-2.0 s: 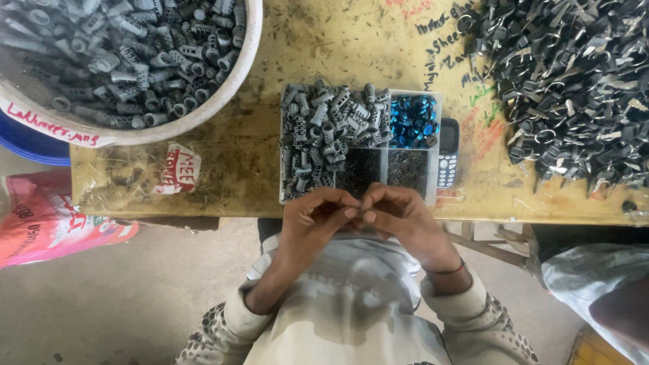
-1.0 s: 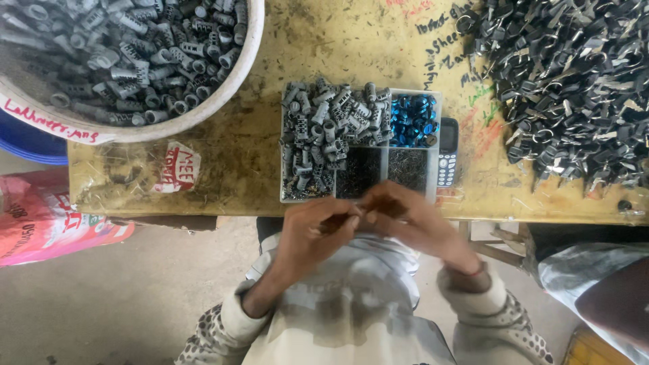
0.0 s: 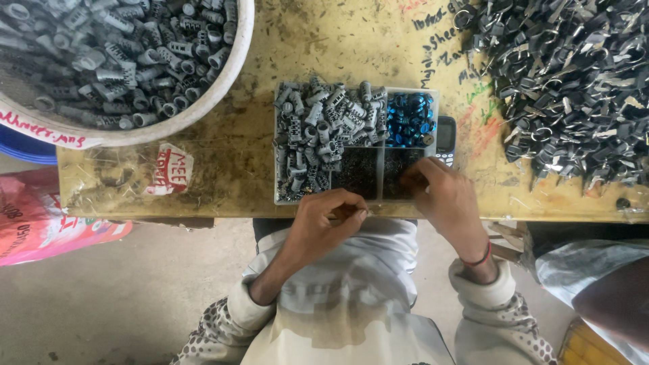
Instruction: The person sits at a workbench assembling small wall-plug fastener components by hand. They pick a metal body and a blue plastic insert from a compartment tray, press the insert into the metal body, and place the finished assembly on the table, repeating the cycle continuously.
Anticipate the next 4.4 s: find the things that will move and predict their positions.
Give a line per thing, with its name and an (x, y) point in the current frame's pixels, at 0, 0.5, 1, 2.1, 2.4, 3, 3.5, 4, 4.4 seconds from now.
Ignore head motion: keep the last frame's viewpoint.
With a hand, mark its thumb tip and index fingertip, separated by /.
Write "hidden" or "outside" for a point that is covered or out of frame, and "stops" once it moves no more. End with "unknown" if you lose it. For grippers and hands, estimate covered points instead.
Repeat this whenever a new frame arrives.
grey slotted metal cylinder: hidden hidden hidden hidden hidden hidden hidden (341, 163) (361, 208)
left hand: (361, 214)/(364, 208) (365, 206)/(370, 202) (364, 214)/(369, 205) (359, 243)/(363, 241) (359, 245)/(365, 240) (357, 240)/(357, 237) (365, 244)/(366, 240) (357, 250)/(362, 245) (346, 227)/(349, 223)
right hand: (417, 183)/(409, 174) (388, 204)/(392, 198) (380, 216)/(380, 211) (376, 248)/(372, 239) (377, 251)/(372, 231) outside outside (336, 168)/(348, 153) (363, 216)/(352, 198)

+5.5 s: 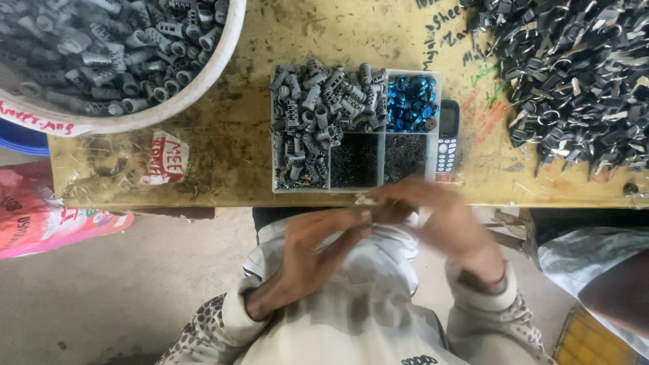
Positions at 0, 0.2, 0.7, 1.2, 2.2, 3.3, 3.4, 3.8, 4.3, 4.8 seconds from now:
grey slotted metal cylinder: (365, 215) (369, 213) (377, 209) (375, 212) (377, 224) hidden hidden hidden hidden (519, 129)
shiny blue cap: hidden (430, 113) (381, 205) (377, 209) (382, 222) hidden hidden hidden hidden (521, 143)
black-headed keys on a ring: hidden hidden hidden hidden (528, 126) (395, 214) (396, 216) (400, 231) (520, 156) (514, 164)
left hand: (365, 230)/(368, 218) (366, 237)/(373, 229) (364, 225)/(367, 218) (360, 229)/(369, 213) (378, 230)/(383, 212) (373, 232)/(389, 210) (376, 235)/(387, 211) (399, 241)/(405, 220) (318, 185)/(317, 185) (308, 193)/(317, 185)
right hand: (377, 226)/(370, 197) (423, 118)/(435, 109) (390, 210)/(389, 202) (384, 212)/(388, 206) (499, 137)/(515, 135) (405, 223)/(405, 196) (406, 225)/(404, 195) (405, 235)/(400, 196) (500, 142)/(503, 126) (372, 180)/(374, 170)

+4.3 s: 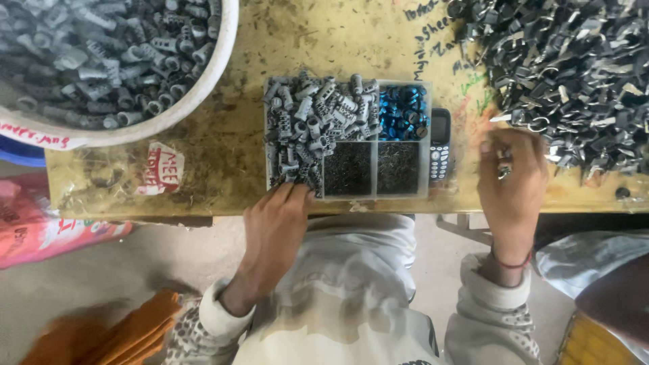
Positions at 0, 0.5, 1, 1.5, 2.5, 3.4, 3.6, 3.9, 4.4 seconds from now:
left hand: (307, 196)/(306, 196) (297, 204)/(306, 196) (305, 202)/(304, 196) (311, 199)/(303, 197) (352, 209)/(355, 196) (353, 221)/(359, 209) (356, 220)/(361, 206) (355, 225)/(360, 214) (356, 229)/(357, 217)
right hand: (483, 152)/(486, 136) (360, 191)/(362, 180) (359, 182)/(356, 174) (357, 181)/(360, 171) (370, 201)/(358, 204) (373, 214)/(358, 216) (371, 215)/(364, 209) (375, 221)/(364, 220) (369, 222)/(372, 213)

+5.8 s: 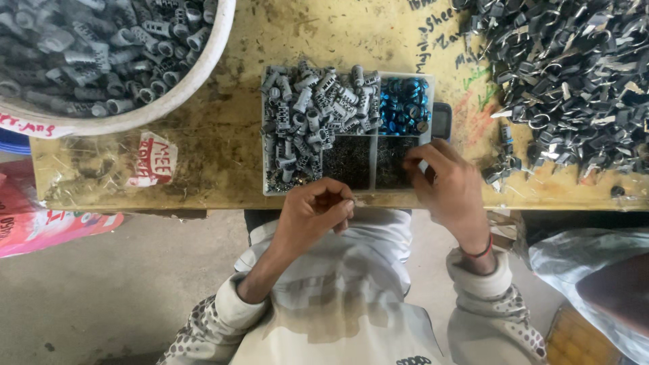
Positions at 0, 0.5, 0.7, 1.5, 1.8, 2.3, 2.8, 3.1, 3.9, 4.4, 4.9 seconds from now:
grey slotted metal cylinder: hidden hidden hidden hidden hidden (340, 200) (346, 204) (348, 208) (359, 211) (353, 215) (345, 220)
shiny blue cap: hidden hidden hidden hidden hidden hidden hidden hidden (385, 196) (365, 218) (352, 219)
left hand: (349, 204)/(352, 201) (360, 203)/(363, 198) (356, 207)/(360, 203) (343, 225)/(347, 222) (334, 243)/(336, 238) (330, 211)/(332, 211) (340, 223)/(335, 222) (346, 221)/(343, 212) (349, 229)/(357, 217) (347, 242)/(354, 224) (350, 231)/(350, 210)
right hand: (414, 168)/(411, 158) (378, 209)/(382, 199) (371, 210)/(376, 206) (355, 228)/(351, 218) (340, 196)/(341, 180) (344, 213)/(339, 184) (358, 215)/(348, 205) (362, 218)/(354, 209) (399, 203)/(386, 188) (372, 226)/(374, 208) (487, 154)/(502, 140)

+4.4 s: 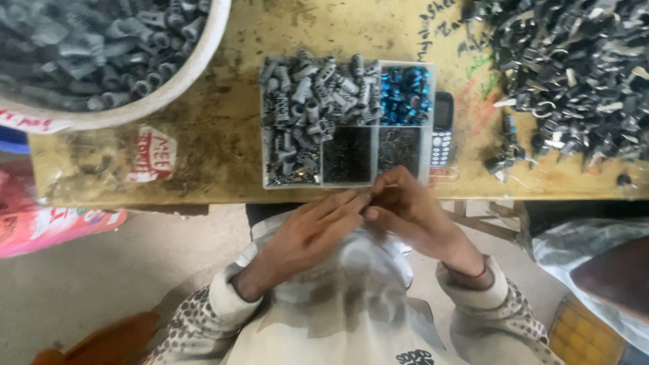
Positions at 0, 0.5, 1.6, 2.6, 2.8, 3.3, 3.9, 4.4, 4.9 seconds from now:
grey slotted metal cylinder: (356, 205) (348, 210) (495, 147) hidden hidden hidden hidden hidden hidden
shiny blue cap: (368, 208) (350, 211) (514, 153) (512, 113) stops
black-headed keys on a ring: hidden (502, 147) (520, 164) (500, 118) stops
left hand: (350, 232)/(358, 213) (354, 221)/(353, 199) (320, 202)/(320, 186) (288, 179)/(288, 173) (296, 179)/(287, 172) (309, 181)/(311, 172) (331, 180)/(331, 170) (335, 171)/(334, 162) (331, 167)/(328, 162)
right hand: (376, 216)/(377, 198) (493, 141)/(508, 126) (475, 170)/(475, 149) (346, 162)/(350, 152) (346, 166)/(350, 156) (342, 161)/(345, 151) (356, 160)/(352, 161) (355, 162)/(350, 166) (350, 163)/(348, 157)

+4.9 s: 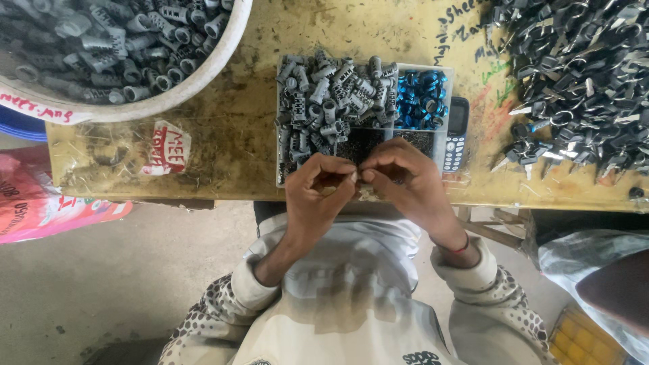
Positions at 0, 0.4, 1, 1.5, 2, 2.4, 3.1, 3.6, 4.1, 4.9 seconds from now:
grey slotted metal cylinder: hidden hidden hidden hidden hidden hidden hidden (342, 169) (349, 175) (350, 193)
left hand: (351, 175)/(348, 170) (352, 174)/(354, 163) (358, 183)/(358, 174) (355, 190)/(359, 182) (366, 190)/(369, 184) (362, 202)/(367, 192) (354, 216)/(361, 207) (338, 224)/(340, 221) (327, 207)/(330, 202) (338, 201)/(336, 201)
right hand: (371, 172)/(369, 166) (371, 172)/(365, 177) (373, 178)/(378, 159) (421, 164)/(423, 151) (391, 185)/(395, 180) (377, 209)/(382, 202) (370, 215)/(367, 206) (326, 168)/(336, 156) (340, 177)/(343, 166) (361, 197)/(347, 180)

